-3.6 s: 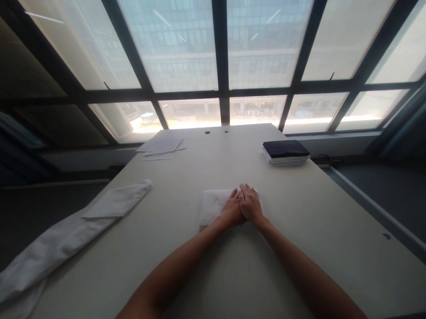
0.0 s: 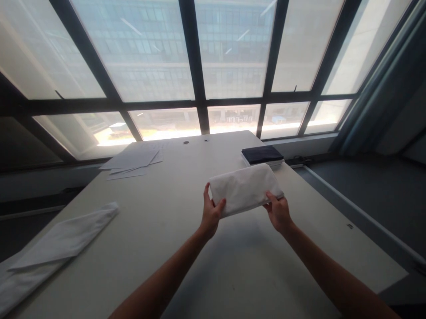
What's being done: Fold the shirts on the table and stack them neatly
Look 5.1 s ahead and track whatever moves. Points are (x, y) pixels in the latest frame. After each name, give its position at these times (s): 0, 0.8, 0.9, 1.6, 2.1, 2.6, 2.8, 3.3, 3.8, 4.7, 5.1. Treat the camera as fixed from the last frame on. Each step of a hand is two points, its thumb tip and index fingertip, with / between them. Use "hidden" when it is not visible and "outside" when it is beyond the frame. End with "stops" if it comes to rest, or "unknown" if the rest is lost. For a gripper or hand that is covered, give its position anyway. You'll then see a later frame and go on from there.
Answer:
folded white shirt: (245, 189) (263, 145) (263, 146) (262, 153) stops
white long-sleeved collared shirt: (47, 253) (47, 253) (47, 253) (47, 253) (47, 253) (47, 253) (47, 253) (47, 253) (47, 253) outside (22, 287)
left hand: (226, 197)/(208, 185) (248, 146)/(244, 139) (249, 148)/(244, 142) (262, 152)/(260, 147) (254, 157)/(248, 153) (211, 174)/(205, 169) (205, 181)/(200, 176) (202, 199)/(198, 190) (208, 208)/(206, 197) (49, 256)/(26, 257) (89, 243)/(75, 240)
right hand: (266, 191)/(269, 184) (280, 145)/(280, 141) (280, 146)/(280, 143) (260, 148)/(258, 144) (272, 148)/(275, 147) (266, 166)/(269, 160) (251, 175)/(256, 169) (225, 194)/(229, 185) (210, 205)/(209, 197) stops

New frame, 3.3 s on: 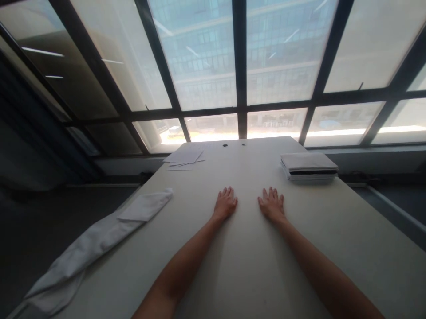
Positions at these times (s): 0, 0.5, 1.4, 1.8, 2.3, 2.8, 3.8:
white long-sleeved collared shirt: (103, 237) (103, 237) (101, 237) (121, 230) (201, 207) (207, 204) (213, 204)
left hand: (237, 198)/(234, 189) (243, 208)/(241, 197) (136, 214)/(126, 211) (156, 212)/(149, 208) (225, 212)/(225, 203) (228, 210)/(230, 201) (172, 209)/(171, 211)
right hand: (260, 198)/(265, 189) (244, 206)/(244, 197) (247, 206)/(246, 199) (247, 206)/(246, 199) (248, 199)/(245, 198) (245, 204)/(247, 198) (254, 201)/(256, 204)

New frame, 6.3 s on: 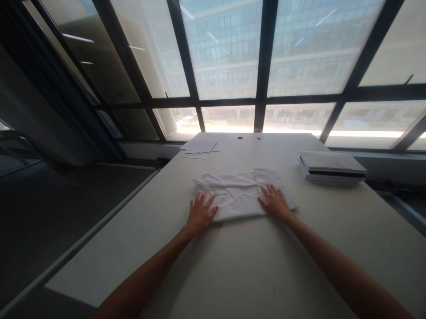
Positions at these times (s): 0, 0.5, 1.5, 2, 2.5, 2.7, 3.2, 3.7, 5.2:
white long-sleeved collared shirt: (241, 195) (228, 200) (219, 202) (229, 204) (229, 202) (229, 202) (232, 201) (239, 194) (237, 213)
left hand: (215, 206)/(213, 195) (188, 198)/(183, 187) (184, 193)/(185, 186) (180, 193)/(181, 186) (212, 199)/(212, 191) (214, 196)/(214, 190) (214, 196)/(215, 190) (211, 188)/(215, 184) (214, 220)/(218, 219)
right hand: (261, 197)/(262, 187) (236, 213)/(239, 200) (256, 197)/(252, 190) (303, 211)/(299, 205) (268, 215)/(268, 203) (284, 206)/(286, 198) (298, 209)/(296, 200) (292, 198)/(288, 191) (288, 233)/(282, 228)

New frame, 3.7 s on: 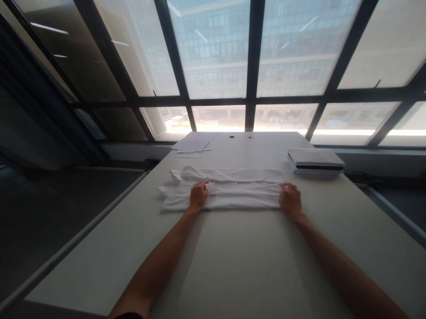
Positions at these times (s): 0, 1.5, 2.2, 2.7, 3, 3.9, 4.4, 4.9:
white long-sleeved collared shirt: (233, 190) (231, 207) (238, 217) (238, 220) (238, 222) (239, 215) stops
left hand: (205, 186)/(209, 182) (210, 215)/(213, 214) (219, 238)/(224, 217) (205, 199)/(207, 195) (200, 191)/(202, 189) (212, 176)/(210, 170) stops
right hand: (282, 191)/(279, 185) (279, 222)/(274, 218) (268, 231)/(266, 215) (270, 203)/(268, 200) (269, 196)/(267, 193) (258, 180)/(260, 174) (251, 188)/(246, 178) (254, 162)/(253, 161)

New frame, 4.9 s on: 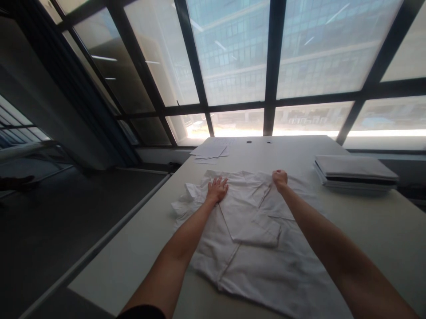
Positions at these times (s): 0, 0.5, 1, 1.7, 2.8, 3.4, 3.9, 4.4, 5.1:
left hand: (227, 186)/(226, 180) (227, 185)/(226, 179) (222, 182)/(222, 178) (219, 180)/(220, 176) (224, 185)/(227, 184) (227, 187)/(230, 186) (221, 209)/(228, 201) (214, 221)/(216, 208) (207, 216)/(211, 205)
right hand: (274, 171)/(272, 170) (256, 194)/(254, 187) (260, 229)/(260, 215) (265, 241)/(256, 220) (266, 179)/(268, 175) (296, 233)/(291, 228) (374, 306)/(359, 296) (307, 229)/(303, 215) (285, 203)/(287, 195)

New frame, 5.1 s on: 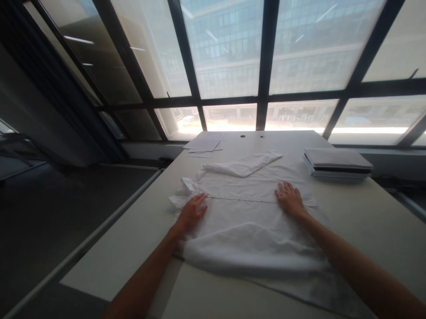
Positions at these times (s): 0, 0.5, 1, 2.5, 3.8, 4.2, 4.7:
left hand: (205, 205)/(208, 195) (186, 187)/(181, 184) (192, 185)/(195, 178) (220, 211)/(223, 200) (216, 210)/(222, 202) (210, 214)/(215, 214) (203, 205)/(211, 204)
right hand: (277, 191)/(279, 184) (278, 192)/(280, 184) (279, 192)/(280, 185) (301, 210)/(295, 206) (298, 190)/(294, 183) (274, 171)/(278, 171) (275, 176)/(281, 174)

